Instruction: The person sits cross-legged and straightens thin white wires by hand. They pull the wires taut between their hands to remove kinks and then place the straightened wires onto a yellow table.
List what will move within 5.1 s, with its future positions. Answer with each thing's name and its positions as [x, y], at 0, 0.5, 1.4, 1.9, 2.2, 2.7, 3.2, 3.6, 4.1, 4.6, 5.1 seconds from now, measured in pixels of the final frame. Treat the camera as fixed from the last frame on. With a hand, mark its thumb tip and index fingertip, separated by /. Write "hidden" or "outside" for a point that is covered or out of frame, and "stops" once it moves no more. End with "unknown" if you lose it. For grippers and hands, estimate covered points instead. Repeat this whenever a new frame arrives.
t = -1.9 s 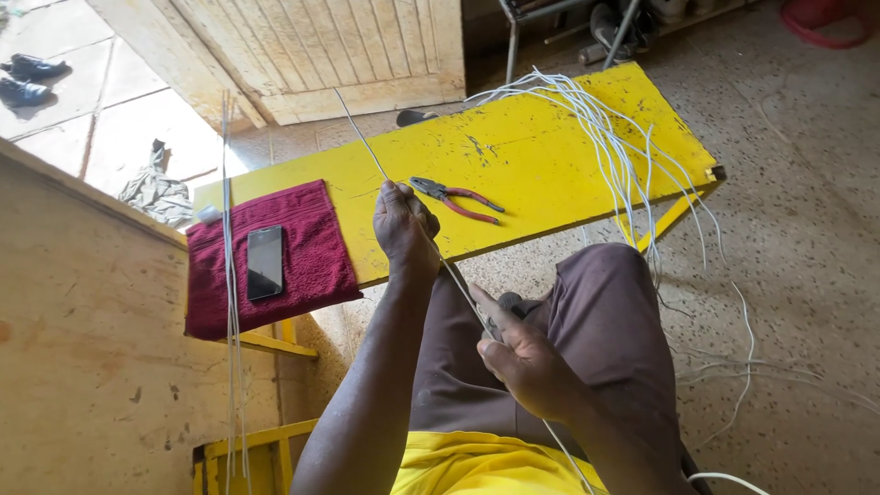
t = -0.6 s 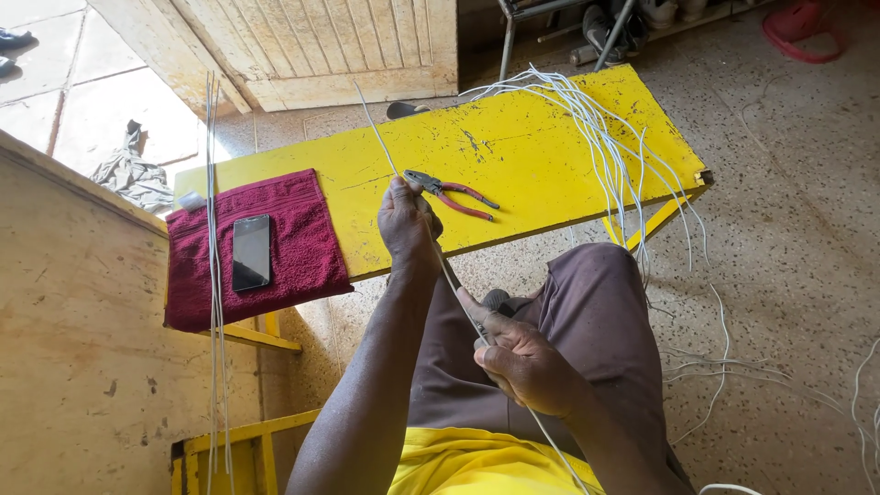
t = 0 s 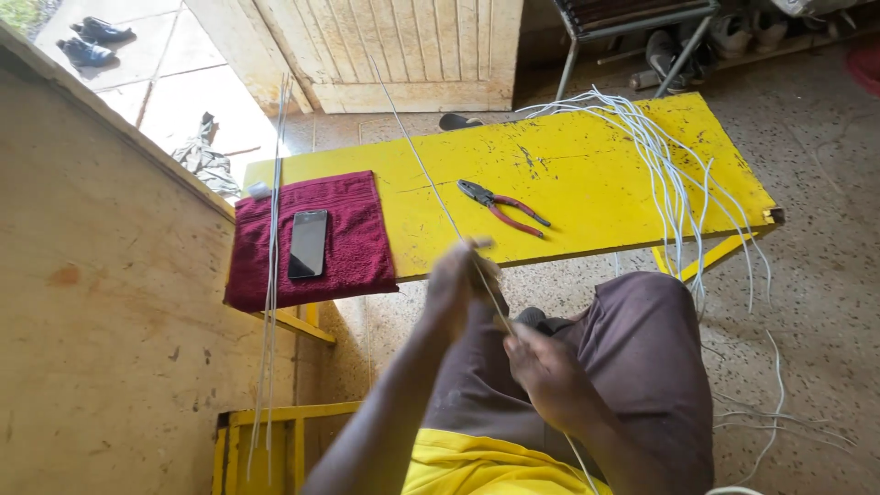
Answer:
thin white wire: [474, 264] [271, 253] [275, 265] hidden hidden hidden hidden hidden hidden hidden hidden
thin white wire: hidden hidden hidden hidden hidden [714, 196] [753, 168] [760, 137] [690, 112] [478, 290] [492, 311]
left hand: [470, 242]/[492, 245] [268, 204]/[286, 212] [278, 248]/[275, 253] [254, 246]/[259, 250] [413, 246]/[414, 255] [515, 268]/[513, 283] [549, 277]/[549, 294] [544, 281]/[548, 298] [562, 223]/[572, 247] [420, 193]/[441, 208] [423, 186]/[447, 206]
right hand: [507, 341]/[488, 328] [526, 365]/[522, 339] [575, 452]/[561, 411] unknown

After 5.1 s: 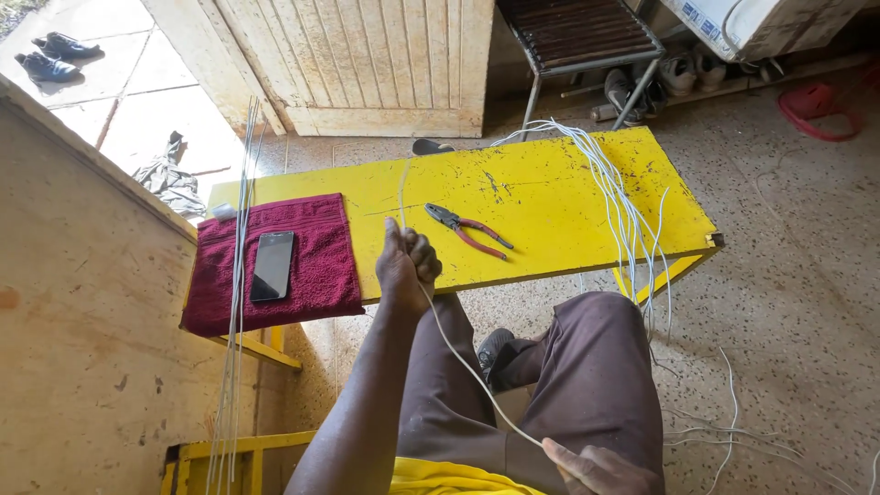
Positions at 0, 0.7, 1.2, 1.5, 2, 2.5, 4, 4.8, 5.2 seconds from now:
thin white wire: [448, 344] [499, 400] [529, 430] [547, 438] [554, 445] [556, 448] [584, 452] [629, 471] [637, 473]
left hand: [382, 222]/[405, 241] [442, 264]/[466, 281] [495, 310]/[501, 302] [488, 322]/[482, 315] [489, 332]/[481, 323] [460, 304]/[477, 316] [451, 311]/[481, 320] [462, 385]/[440, 378] [461, 386]/[443, 377]
right hand: [565, 464]/[552, 437] [516, 423]/[500, 399] [519, 416]/[507, 386] [535, 425]/[517, 420] [525, 417]/[511, 378] [529, 430]/[516, 391] [537, 418]/[529, 388] [542, 430]/[551, 440] [544, 425]/[571, 460]

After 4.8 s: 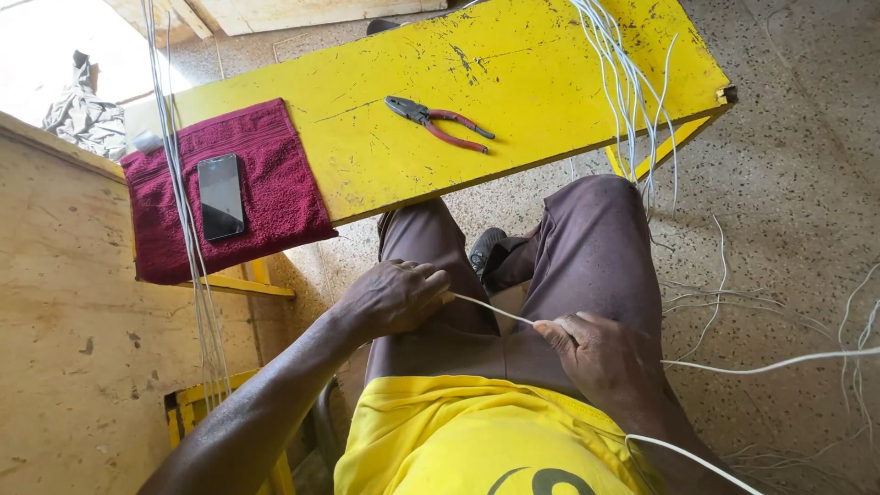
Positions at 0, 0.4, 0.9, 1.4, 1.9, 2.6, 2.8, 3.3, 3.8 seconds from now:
thin white wire: [633, 356] [641, 358] [650, 355] [652, 355] [655, 360] [649, 365] [646, 365] [638, 374] [638, 378]
left hand: [453, 296]/[429, 292] [452, 297]/[432, 291] [445, 297]/[438, 292] [454, 280]/[454, 246] [454, 294]/[437, 289] [451, 314]/[427, 309] [449, 313]/[427, 311] [437, 287]/[452, 278] [446, 273]/[477, 280]
right hand: [541, 329]/[551, 336] [543, 324]/[573, 352] [548, 307]/[560, 346] [550, 312]/[574, 343] [546, 326]/[579, 352] [538, 335]/[580, 371] [538, 335]/[571, 373] [547, 330]/[574, 374] [550, 331]/[562, 371]

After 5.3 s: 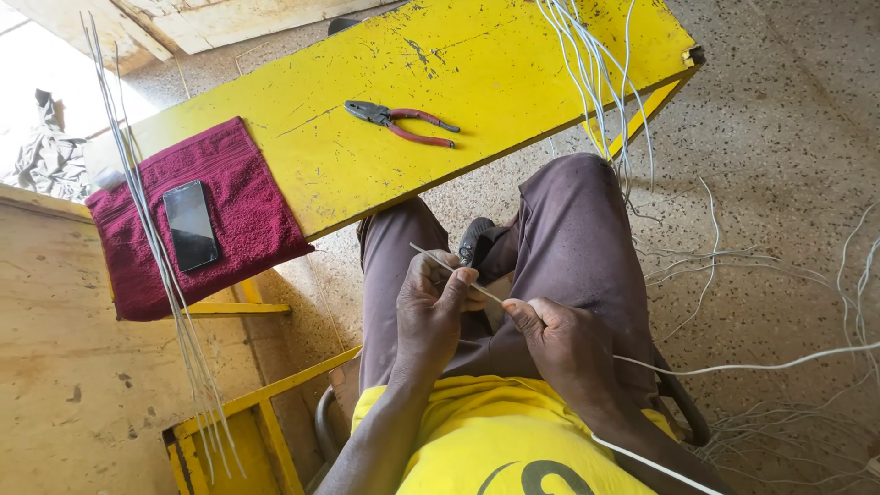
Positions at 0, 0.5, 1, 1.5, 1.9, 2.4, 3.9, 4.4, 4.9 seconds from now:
thin white wire: [616, 357] [596, 314] [541, 270] [542, 229] [527, 230] [522, 240] [513, 252] [514, 261] [489, 252]
left hand: [465, 270]/[456, 268] [416, 229]/[417, 220] [351, 168]/[389, 175] [355, 195]/[344, 195] [412, 233]/[409, 228] [409, 240]/[388, 249] [428, 259]/[410, 235] [434, 256]/[409, 250] [396, 242]/[368, 240]
right hand: [510, 308]/[530, 333] [512, 293]/[501, 272] [479, 240]/[462, 223] [489, 218]/[468, 207] [495, 225]/[484, 217] [483, 240]/[471, 231] [487, 247]/[487, 239] [490, 260]/[486, 253] [482, 263]/[448, 239]

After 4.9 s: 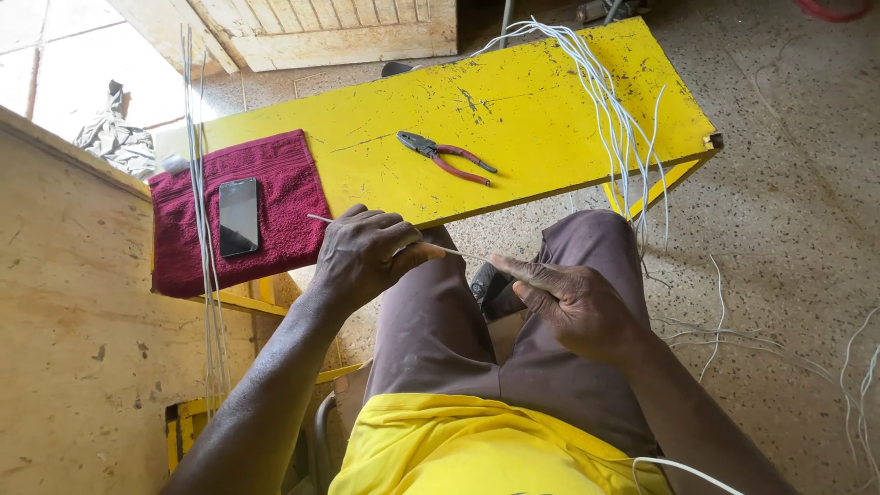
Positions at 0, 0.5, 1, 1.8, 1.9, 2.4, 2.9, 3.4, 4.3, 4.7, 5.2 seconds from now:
thin white wire: [520, 274] [511, 297] [511, 285] [490, 274] [493, 280] [502, 275] [478, 271] [476, 257] [494, 217] [514, 220] [496, 233]
left hand: [438, 252]/[412, 248] [433, 267]/[407, 261] [423, 253]/[401, 247] [377, 212]/[415, 217] [378, 215]/[416, 223] [388, 213]/[425, 222] [351, 167]/[393, 201] [374, 164]/[420, 197] [406, 121]/[450, 165] [428, 138]/[464, 170] [385, 150]/[420, 169]
right hand: [514, 282]/[485, 257] [509, 302]/[479, 279] [535, 290]/[505, 277] [504, 279]/[496, 271] [508, 285]/[499, 278] [524, 283]/[516, 275] [484, 276]/[466, 260] [484, 257]/[474, 245] [505, 232]/[498, 217] [525, 228]/[512, 217] [528, 265]/[515, 241]

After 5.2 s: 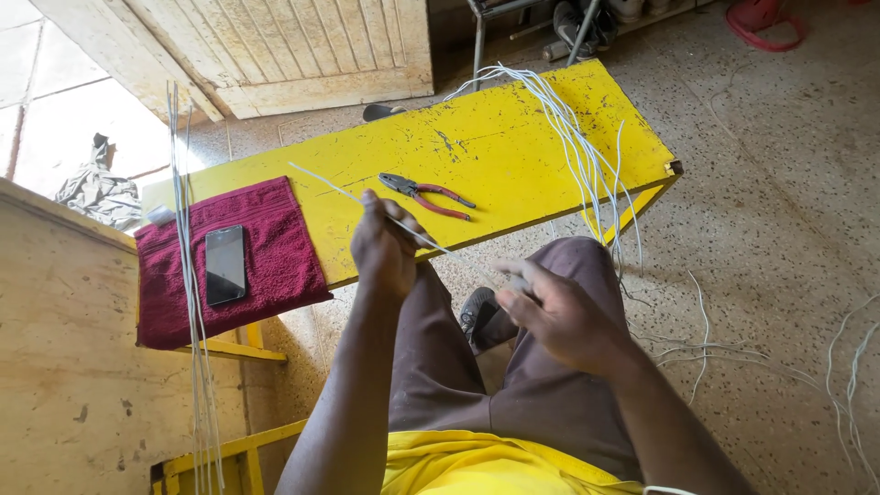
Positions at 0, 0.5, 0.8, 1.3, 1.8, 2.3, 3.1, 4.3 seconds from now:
thin white wire: [474, 271] [454, 300] [464, 301] [441, 287] [433, 287] [438, 286] [463, 298] [455, 278]
left hand: [365, 198]/[399, 214] [336, 187]/[361, 208] [336, 194]/[371, 200] [351, 196]/[376, 228] [359, 196]/[380, 228] [350, 201]/[389, 217] [366, 203]/[390, 206] [378, 178]/[406, 225]
right hand: [504, 300]/[492, 278] [515, 343]/[488, 305] [509, 335]/[489, 299] [518, 362]/[495, 325] [520, 382]/[494, 336] [524, 366]/[507, 328] [557, 363]/[542, 335] [491, 336]/[471, 296]

